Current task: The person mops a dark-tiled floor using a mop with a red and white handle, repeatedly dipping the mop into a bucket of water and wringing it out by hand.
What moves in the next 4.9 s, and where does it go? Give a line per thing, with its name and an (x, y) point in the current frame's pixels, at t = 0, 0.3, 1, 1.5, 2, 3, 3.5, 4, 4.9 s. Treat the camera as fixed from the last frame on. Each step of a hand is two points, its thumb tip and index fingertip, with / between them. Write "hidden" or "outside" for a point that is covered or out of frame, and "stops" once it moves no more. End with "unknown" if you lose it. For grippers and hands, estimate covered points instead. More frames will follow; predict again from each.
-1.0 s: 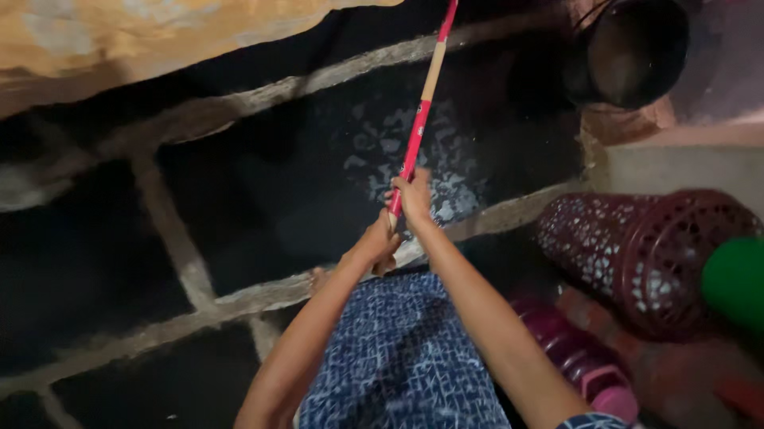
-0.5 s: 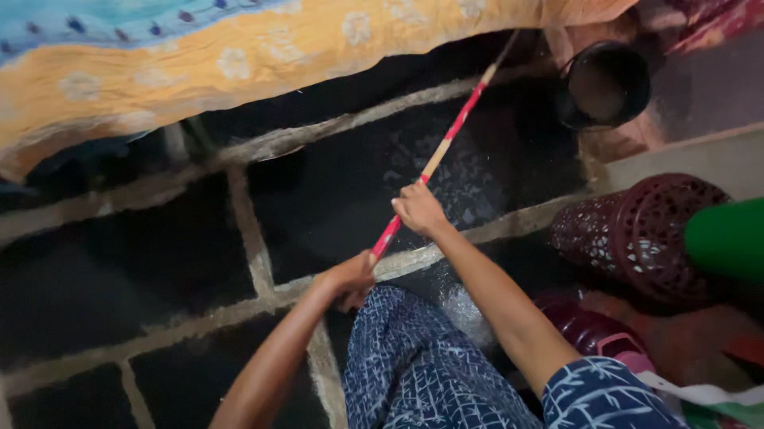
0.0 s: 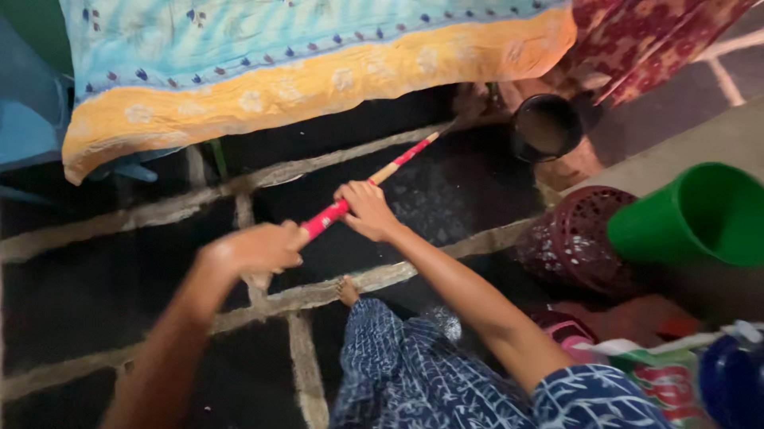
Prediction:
mop with red and tan handle: (382, 175) (409, 144) (279, 158) (175, 252) (312, 204) (277, 275) outside (255, 309) (350, 300)
left hand: (295, 259)/(287, 242) (319, 212)/(326, 164) (68, 156)/(85, 189) outside (8, 327)/(33, 305) outside outside outside (185, 410)/(211, 409)
right hand: (341, 216)/(340, 198) (357, 157)/(365, 143) (280, 175)/(276, 155) (173, 262)/(181, 244) (324, 193)/(319, 182) (276, 263)/(275, 246) (143, 424)/(136, 403) (276, 296)/(268, 280) (351, 282)/(351, 268)

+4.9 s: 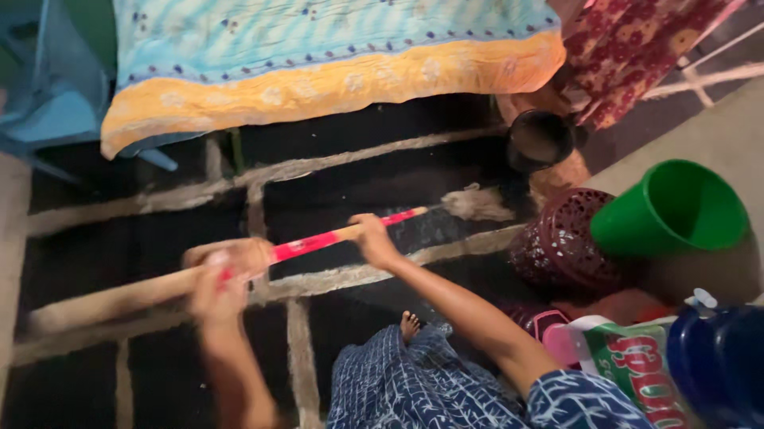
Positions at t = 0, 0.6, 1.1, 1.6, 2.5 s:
mop with red and tan handle: (351, 232) (121, 420) (246, 326) (436, 263) outside
right hand: (352, 237)/(353, 224) outside/(137, 402) (260, 326)/(264, 314) (438, 259)/(441, 244) outside

